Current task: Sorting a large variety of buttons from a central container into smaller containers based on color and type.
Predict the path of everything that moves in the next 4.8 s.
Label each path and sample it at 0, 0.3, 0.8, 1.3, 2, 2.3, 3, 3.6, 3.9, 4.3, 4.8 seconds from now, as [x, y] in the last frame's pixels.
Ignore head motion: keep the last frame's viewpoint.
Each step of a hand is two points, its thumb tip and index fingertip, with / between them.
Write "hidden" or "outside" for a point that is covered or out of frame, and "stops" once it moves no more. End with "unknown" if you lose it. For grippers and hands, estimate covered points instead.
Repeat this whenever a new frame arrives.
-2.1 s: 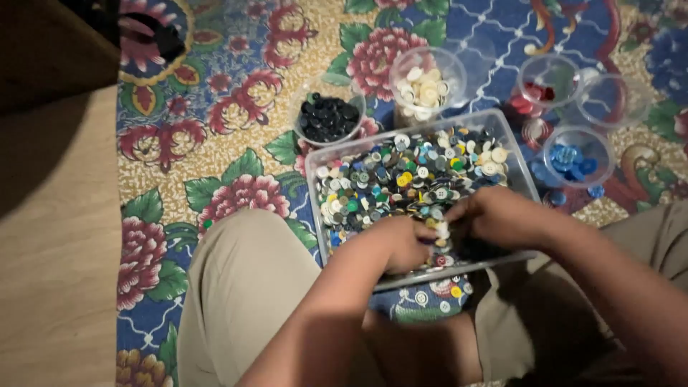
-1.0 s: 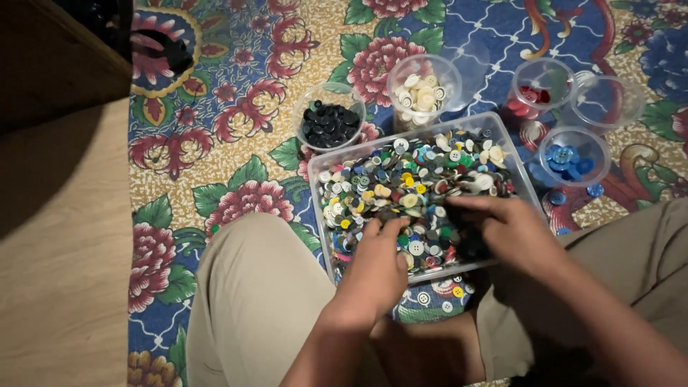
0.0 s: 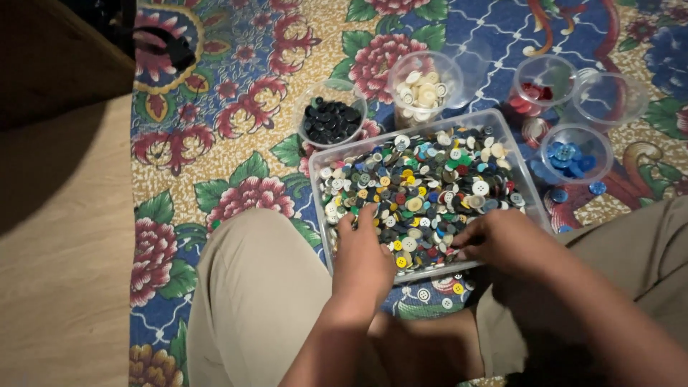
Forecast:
red button: hidden hidden hidden hidden hidden hidden [492, 198] [498, 188] [485, 182] [501, 175] [552, 86]
left hand: [379, 245]/[370, 208] [382, 248]/[372, 211] [406, 230]/[374, 208] [410, 236]/[388, 208] [405, 249]/[382, 218] [404, 252]/[382, 220] [427, 231]/[425, 189] [415, 233]/[416, 200] [430, 208]/[429, 185] [436, 199]/[438, 177] [436, 199]/[436, 172]
right hand: [469, 256]/[461, 252] [454, 259]/[454, 258] [453, 256]/[450, 250] [447, 240]/[435, 223] [476, 230]/[482, 190] [477, 210]/[490, 197] [497, 203]/[487, 201] [502, 193]/[490, 193] [489, 184]/[484, 187] [514, 175]/[499, 175] [574, 86]/[560, 87]

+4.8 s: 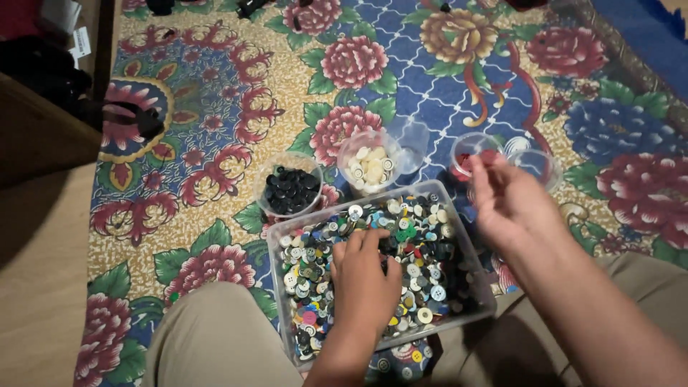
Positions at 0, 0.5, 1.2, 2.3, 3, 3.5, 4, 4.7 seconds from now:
left hand: [389, 263]/[388, 236] [372, 287]/[366, 258] [407, 273]/[416, 245] [408, 273]/[405, 268] [459, 238]/[452, 210] [338, 313]/[339, 272] [335, 317]/[343, 274] [372, 282]/[372, 255]
right hand: [502, 159]/[491, 159] [425, 278]/[418, 251] [462, 282]/[435, 264] [485, 267]/[458, 244] [410, 289]/[413, 270] [373, 308]/[350, 291] [435, 232]/[432, 208] [441, 237]/[431, 235]

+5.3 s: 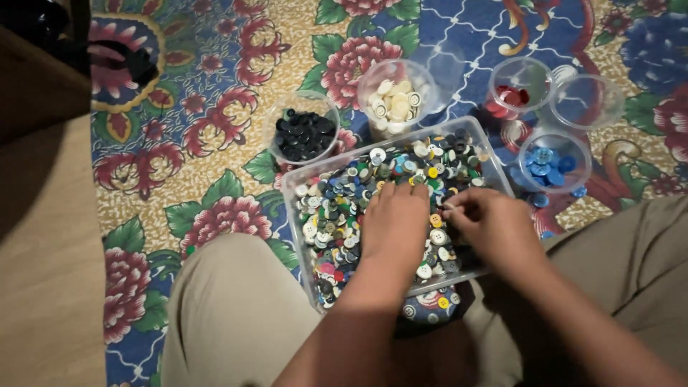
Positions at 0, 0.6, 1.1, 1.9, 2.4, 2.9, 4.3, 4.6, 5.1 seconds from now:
cream button: hidden [431, 224] [383, 106] hidden hidden hidden hidden hidden hidden
left hand: [415, 209]/[420, 201] [421, 241]/[427, 242] [397, 107]/[380, 97] [407, 286]/[396, 229] [376, 269]/[371, 235] [367, 273]/[364, 243] [355, 279]/[367, 255] [352, 269]/[363, 247] [352, 251]/[351, 227]
right hand: [454, 217]/[453, 209] [479, 207]/[463, 202] [428, 115]/[420, 98] [424, 252]/[402, 215] [426, 212]/[417, 168] [440, 242]/[400, 229] [456, 220]/[445, 200] [425, 222]/[418, 195] [453, 223]/[422, 205]

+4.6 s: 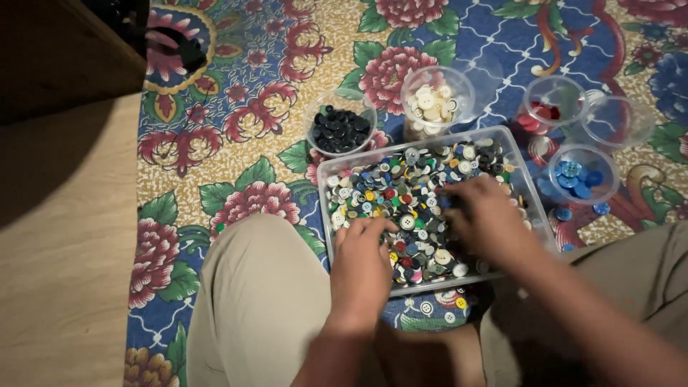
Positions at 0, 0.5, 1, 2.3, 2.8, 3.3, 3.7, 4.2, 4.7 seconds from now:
white button: hidden hidden hidden [411, 196] [404, 198] [409, 208] [408, 221] [419, 231] [428, 217]
left hand: [382, 251]/[395, 231] [386, 231]/[386, 210] [452, 224]/[465, 206] [408, 204]/[412, 196] [402, 204]/[404, 202] [409, 216]/[409, 213] [407, 229]/[409, 228] [417, 238]/[419, 236] [426, 225]/[428, 224]
right hand: [454, 217]/[449, 192] [482, 220]/[454, 200] [431, 248]/[427, 218] [467, 178]/[471, 153] [474, 184]/[471, 171] [510, 152]/[507, 170] [483, 211]/[487, 200] [478, 199]/[483, 203] [466, 195]/[460, 195]

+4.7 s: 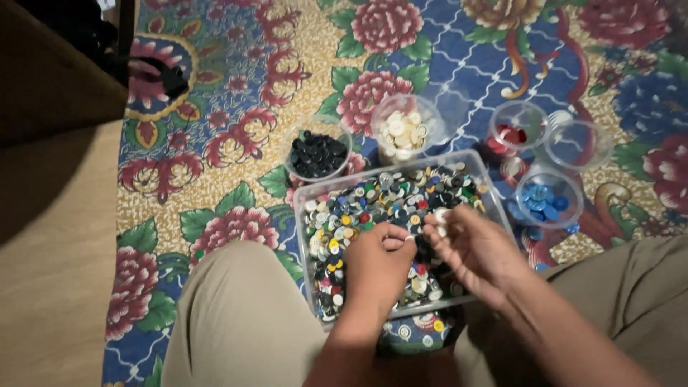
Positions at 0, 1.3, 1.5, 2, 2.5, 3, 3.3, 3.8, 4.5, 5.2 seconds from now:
white button: [410, 238] [420, 249] [410, 247] hidden hidden hidden hidden hidden hidden hidden
left hand: [407, 246]/[409, 244] [415, 259]/[418, 253] [407, 255]/[409, 251] [408, 183]/[399, 173] [368, 258]/[367, 235] [365, 250]/[361, 227] [370, 226]/[333, 194] [389, 191]/[356, 187] [398, 246]/[394, 242] [404, 212]/[389, 194]
right hand: [444, 216]/[440, 216] [482, 242]/[481, 214] [471, 237]/[467, 215] [466, 254]/[455, 224] [401, 255]/[384, 225] [429, 221]/[428, 191] [445, 232]/[426, 208] [411, 186]/[418, 181] [457, 243]/[431, 219] [438, 209]/[423, 191]

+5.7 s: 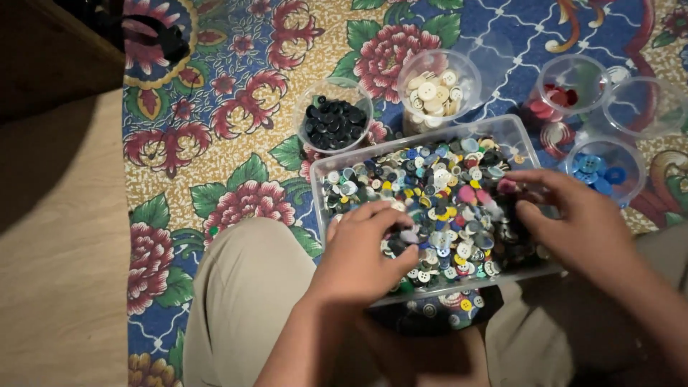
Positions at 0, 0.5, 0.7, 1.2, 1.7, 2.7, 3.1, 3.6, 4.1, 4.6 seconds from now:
white button: hidden hidden hidden hidden hidden hidden [431, 240] [447, 232] [448, 229] [427, 127]
left hand: [411, 256]/[409, 229] [434, 263]/[437, 238] [397, 259]/[406, 236] [395, 261]/[409, 243] [435, 283]/[442, 243] [407, 299]/[405, 250] [413, 298]/[407, 254] [411, 298]/[406, 254] [424, 286]/[409, 247] [421, 285]/[411, 247]
right hand: [524, 211]/[515, 178] [498, 239]/[496, 224] [534, 237]/[505, 202] [507, 247]/[502, 233] [509, 243]/[523, 246] [494, 234]/[483, 211] [440, 251]/[435, 237] [451, 243]/[453, 233] [457, 237]/[448, 232] [449, 120]/[441, 111]

